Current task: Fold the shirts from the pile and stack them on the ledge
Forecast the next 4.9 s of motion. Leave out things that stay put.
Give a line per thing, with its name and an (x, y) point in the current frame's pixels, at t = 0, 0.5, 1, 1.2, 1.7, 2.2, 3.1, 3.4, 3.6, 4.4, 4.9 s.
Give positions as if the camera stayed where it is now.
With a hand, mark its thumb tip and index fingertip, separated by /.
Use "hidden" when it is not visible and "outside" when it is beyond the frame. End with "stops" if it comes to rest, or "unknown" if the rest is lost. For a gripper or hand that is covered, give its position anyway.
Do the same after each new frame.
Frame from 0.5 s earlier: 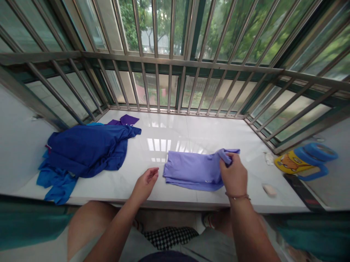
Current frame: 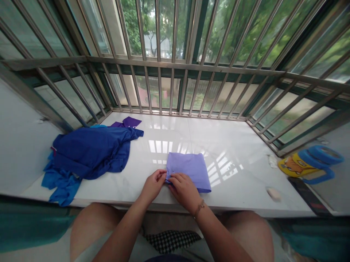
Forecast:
lavender T-shirt: (189, 171) (194, 170) (248, 156) (257, 158) stops
navy blue polo shirt: (92, 151) (92, 151) (92, 151) (92, 151) (92, 151) (92, 151) (139, 170) (153, 176) (154, 175) (163, 180) (183, 159)
left hand: (166, 174)/(167, 173) (170, 185)/(170, 188) (171, 187)/(172, 192) (171, 187)/(171, 192) (171, 187)/(170, 193) (166, 185)/(164, 193) (192, 211)/(194, 207) (176, 209)/(180, 199) (152, 200)/(147, 185) (135, 198)/(139, 196) (102, 71)/(102, 80)
right hand: (171, 185)/(168, 181) (180, 186)/(175, 176) (232, 161)/(229, 156) (237, 160)/(233, 160) (203, 192)/(200, 185) (203, 191)/(199, 183) (201, 192)/(200, 182) (207, 194)/(201, 180) (195, 197)/(193, 182) (227, 210)/(218, 201) (267, 126)/(262, 127)

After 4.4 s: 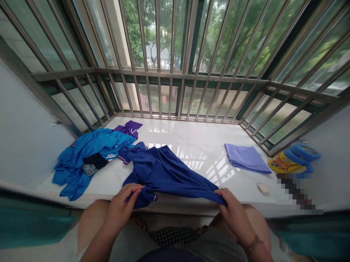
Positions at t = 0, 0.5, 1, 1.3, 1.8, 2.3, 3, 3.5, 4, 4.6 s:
navy blue polo shirt: (163, 173) (180, 152) (184, 173) (185, 180) (163, 177) (175, 186) (177, 189) (182, 191) (176, 190) (175, 191)
left hand: (138, 190)/(142, 189) (119, 85)/(116, 91) (159, 147)/(158, 150) (162, 190)/(165, 183) (156, 170)/(155, 163) (173, 195)/(175, 180) (155, 182)/(150, 170) (156, 196)/(159, 192) (141, 176)/(139, 184) (137, 179)/(135, 184)
right hand: (220, 202)/(212, 194) (241, 124)/(241, 127) unknown

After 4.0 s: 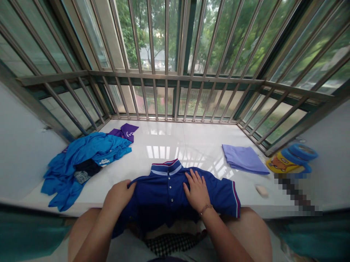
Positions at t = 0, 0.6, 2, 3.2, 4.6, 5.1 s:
navy blue polo shirt: (172, 195) (171, 196) (174, 178) stops
left hand: (136, 182)/(134, 190) (132, 185)/(130, 190) (161, 173)/(161, 163) unknown
right hand: (185, 183)/(185, 173) (205, 180)/(207, 182) (206, 177)/(209, 169) (233, 175)/(236, 176) unknown

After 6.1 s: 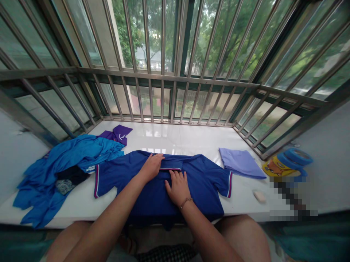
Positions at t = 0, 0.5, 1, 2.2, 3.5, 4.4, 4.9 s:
left hand: (159, 163)/(165, 159) (172, 163)/(171, 156) (142, 151)/(137, 147) (182, 163)/(184, 157) (183, 163)/(184, 159) (114, 178)/(104, 179) (143, 180)/(146, 171)
right hand: (166, 180)/(168, 170) (169, 180)/(170, 170) (168, 180)/(170, 170) (200, 176)/(198, 169) (182, 186)/(180, 172) (196, 182)/(198, 172) (196, 182)/(199, 172)

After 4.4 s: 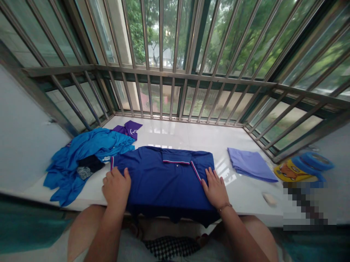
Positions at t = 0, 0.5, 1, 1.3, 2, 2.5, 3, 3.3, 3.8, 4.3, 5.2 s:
navy blue polo shirt: (167, 182) (174, 184) (178, 184) (181, 184) (180, 184) (179, 183) (175, 184) (176, 182) (177, 174) (178, 181) (177, 183)
left hand: (127, 169)/(118, 169) (154, 173)/(157, 165) (139, 191)/(140, 183) (141, 182)/(141, 184) (127, 182)/(135, 177) (151, 159)/(151, 152) (146, 151)/(142, 148) (146, 149)/(143, 149) (152, 126)/(147, 126) (134, 175)/(136, 171) (131, 171)/(127, 177)
right hand: (204, 180)/(206, 170) (204, 179)/(206, 170) (191, 181)/(191, 172) (158, 184)/(156, 179) (159, 166)/(160, 166) (159, 168)/(159, 163) (205, 157)/(205, 153) (208, 156)/(210, 156) (214, 135)/(215, 135) (225, 185)/(222, 181) (187, 179)/(188, 169)

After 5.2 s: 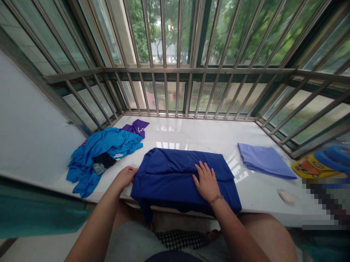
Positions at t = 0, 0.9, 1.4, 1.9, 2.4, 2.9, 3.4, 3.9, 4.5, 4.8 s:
navy blue polo shirt: (185, 179) (186, 179) (184, 180) (181, 180) (183, 179) (182, 179) (180, 177) (185, 171) stops
left hand: (140, 167)/(136, 173) (139, 190)/(137, 194) (126, 191)/(123, 197) (159, 160)/(156, 155) (151, 151)/(150, 151) (149, 152)/(146, 149) (158, 150)/(154, 147) (154, 144)/(153, 144) (153, 174)/(155, 168) (154, 172)/(157, 167)
right hand: (194, 175)/(195, 165) (195, 175)/(195, 164) (195, 174)/(195, 164) (204, 165)/(203, 159) (224, 163)/(227, 168) (225, 165)/(227, 166) (211, 152)/(211, 151) (226, 149)/(222, 148) (220, 181)/(216, 173) (218, 178)/(214, 172)

